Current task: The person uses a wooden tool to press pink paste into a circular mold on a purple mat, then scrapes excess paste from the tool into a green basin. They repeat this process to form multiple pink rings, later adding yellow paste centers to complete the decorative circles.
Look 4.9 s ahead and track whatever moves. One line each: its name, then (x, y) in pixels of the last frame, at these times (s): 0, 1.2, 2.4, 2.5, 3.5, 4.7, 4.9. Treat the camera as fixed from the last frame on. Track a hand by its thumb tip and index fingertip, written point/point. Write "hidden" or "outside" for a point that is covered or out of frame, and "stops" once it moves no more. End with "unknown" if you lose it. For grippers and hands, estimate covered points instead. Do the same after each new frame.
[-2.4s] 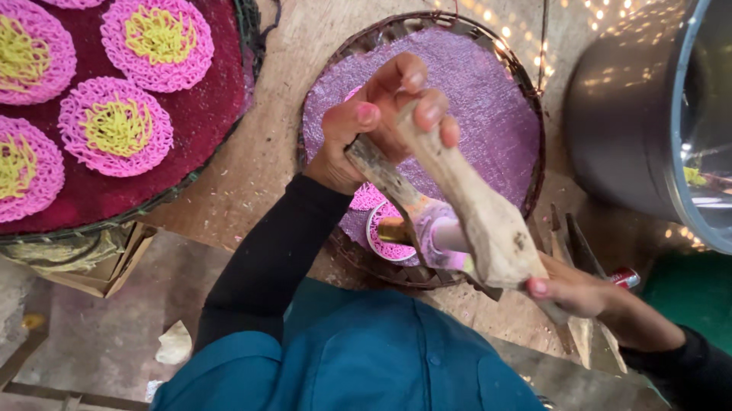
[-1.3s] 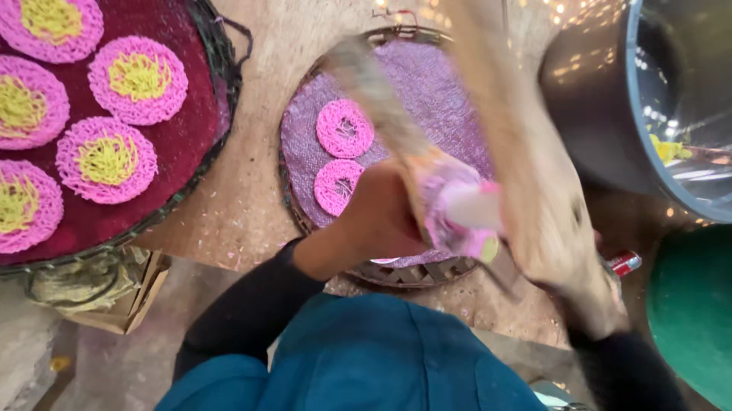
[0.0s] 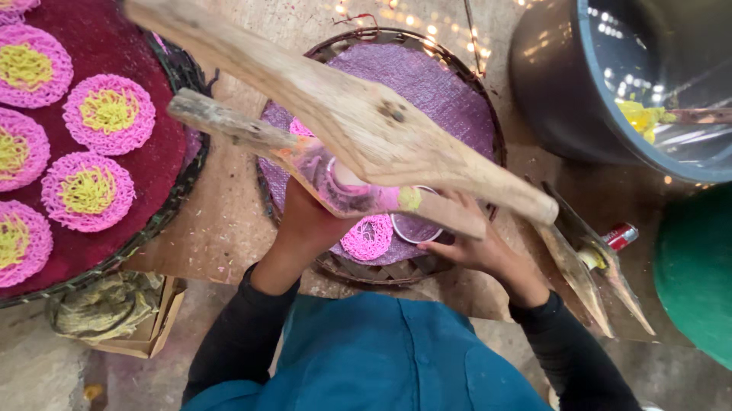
wooden press handle with white plunger: (372, 131) (590, 163) (422, 189) (415, 191) (370, 202) (267, 161) (269, 162)
wooden press handle with brass barrel: (337, 183) (511, 171) (369, 222) (364, 219) (347, 222) (268, 226) (268, 222)
white ring mold: (417, 217) (376, 220) stops
left hand: (385, 204)/(359, 156) (450, 276)/(453, 264) (208, 194)/(246, 116) (213, 182)/(243, 129) (214, 147)/(229, 136) (309, 199)/(263, 153) (307, 198)/(264, 156)
right hand: (422, 240)/(426, 182) (553, 280)/(521, 217) (522, 221)/(488, 201) (510, 220)/(480, 198) (441, 237)/(440, 208) (345, 225)/(341, 210) (353, 225)/(348, 206)

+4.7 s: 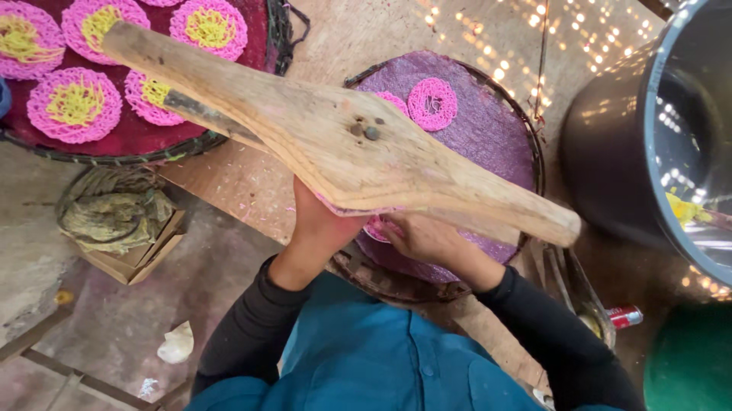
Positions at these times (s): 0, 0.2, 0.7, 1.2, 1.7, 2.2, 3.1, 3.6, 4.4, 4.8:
wooden press handle with white plunger: (355, 143) (350, 144) (364, 127) (410, 123) (541, 153) (465, 155) (444, 151) (499, 137) (388, 103) (380, 115)
wooden press handle with brass barrel: (332, 203) (328, 199) (349, 180) (376, 160) (486, 157) (434, 164) (447, 153) (454, 146) (276, 55) (276, 65)
white ring mold: (383, 226) (383, 226) (391, 220) (433, 187) (430, 157) (430, 157) (430, 157) (430, 159) (429, 161) (441, 173)
left hand: (381, 191)/(351, 134) (375, 190)/(346, 137) (396, 178)/(362, 124) (428, 165)/(405, 110) (424, 58)/outside (376, 21)/(387, 70) (341, 20)/(349, 68) (485, 171)/(491, 129) (417, 138)/(399, 92) (410, 146)/(389, 96)
right hand: (381, 228)/(379, 213) (387, 231)/(387, 211) (391, 248)/(408, 194) (456, 179)/(472, 138) (581, 237)/(529, 212) (498, 204)/(495, 213) (473, 192)/(493, 207) (557, 168)/(514, 183) (424, 192)/(434, 148) (441, 201)/(481, 137)

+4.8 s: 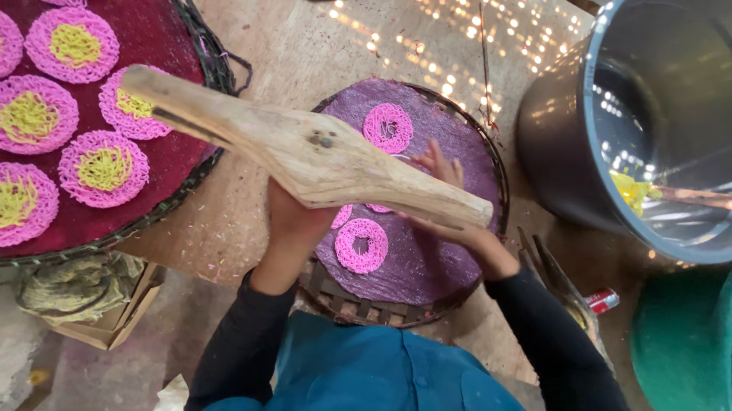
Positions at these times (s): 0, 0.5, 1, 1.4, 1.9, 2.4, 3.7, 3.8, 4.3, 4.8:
wooden press handle with white plunger: (315, 154) (304, 187) (523, 362) (661, 403) outside outside outside outside outside outside
wooden press handle with brass barrel: (194, 129) (339, 216) (466, 292) (533, 334) (635, 382) outside outside outside outside outside
white ring mold: (387, 200) (409, 262) (398, 259) (391, 256) (381, 253) stops
left hand: (351, 179)/(320, 133) (345, 209)/(307, 169) (473, 306)/(482, 292) (503, 363)/(505, 332) (663, 400)/(683, 372) outside outside outside outside outside
right hand: (399, 220)/(426, 150) (414, 293)/(445, 226) (710, 245)/(633, 230) (642, 371)/(673, 392) outside outside outside outside outside outside

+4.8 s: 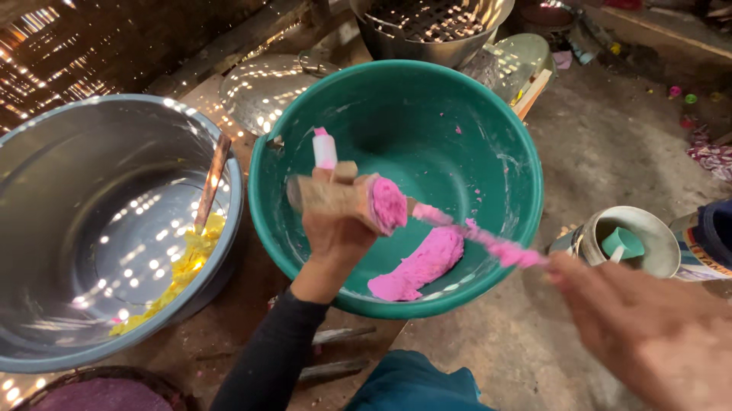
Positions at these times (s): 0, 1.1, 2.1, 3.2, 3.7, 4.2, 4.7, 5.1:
wooden press handle with white plunger: (332, 166) (309, 168) outside outside outside outside (221, 380) outside
wooden press handle with brass barrel: (366, 203) (352, 202) outside outside outside outside outside outside
woven tray with purple mat: (97, 395) (97, 395) (97, 395) (97, 395) outside outside outside outside
long spatula with pink paste: (515, 253) (429, 251) (459, 349) hidden hidden hidden hidden hidden
left hand: (385, 198)/(373, 186) (371, 186)/(343, 169) outside outside outside outside outside outside
right hand: (550, 284)/(542, 253) (445, 269)/(445, 248) outside/(303, 346) outside outside outside outside/(297, 408) (258, 405)/(286, 366)

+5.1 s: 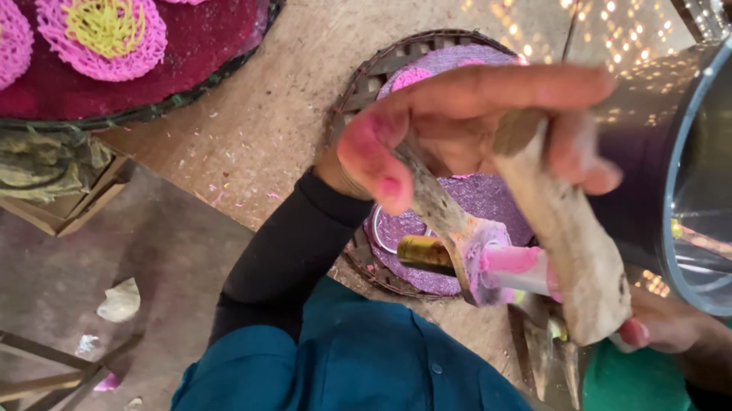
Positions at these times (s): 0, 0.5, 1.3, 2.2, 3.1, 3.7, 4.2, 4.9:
wooden press handle with white plunger: (578, 251) (471, 223) (453, 218) (524, 207) (377, 160) (625, 225) (556, 203) (549, 197)
wooden press handle with brass barrel: (469, 251) (411, 219) (402, 213) (478, 214) (537, 217) (578, 219) (509, 195) (512, 198)
white ring mold: (399, 228) (399, 228) (399, 228) (399, 228) (462, 202) (481, 197) (500, 190) (500, 190)
left hand: (396, 185)/(605, 75) (372, 135)/(398, 102) (342, 83)/(366, 83) (495, 301)/(531, 229) (356, 158)/(365, 120) (562, 259)/(602, 201) (530, 58)/(532, 98) (498, 63)/(487, 96)
right hand: (638, 327)/(567, 289) (526, 289)/(503, 258) (496, 280)/(482, 255) (586, 292)/(505, 254) (440, 236)/(481, 189) (607, 340)/(551, 264) (567, 268)/(528, 253) (557, 251)/(556, 259)

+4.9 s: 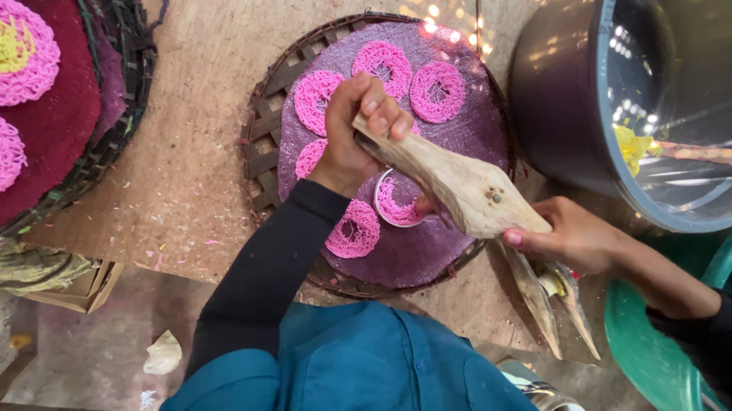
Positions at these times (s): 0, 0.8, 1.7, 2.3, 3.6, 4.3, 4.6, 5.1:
wooden press handle with white plunger: (469, 188) (489, 195) (311, 171) (384, 254) outside outside outside outside
wooden press handle with brass barrel: (432, 200) (452, 206) (291, 215) hidden outside outside outside outside
white ring mold: (403, 199) (403, 199) (420, 230) hidden hidden hidden hidden hidden
left hand: (360, 74)/(360, 110) (425, 223)/(441, 145) (353, 205)/(322, 152) (403, 265)/(397, 223) outside outside outside outside
right hand: (500, 238)/(513, 239) (523, 264)/(513, 255) (414, 248)/(440, 174) (535, 314)/(546, 255) outside outside/(709, 398) outside/(686, 410) (667, 398)/(652, 379)

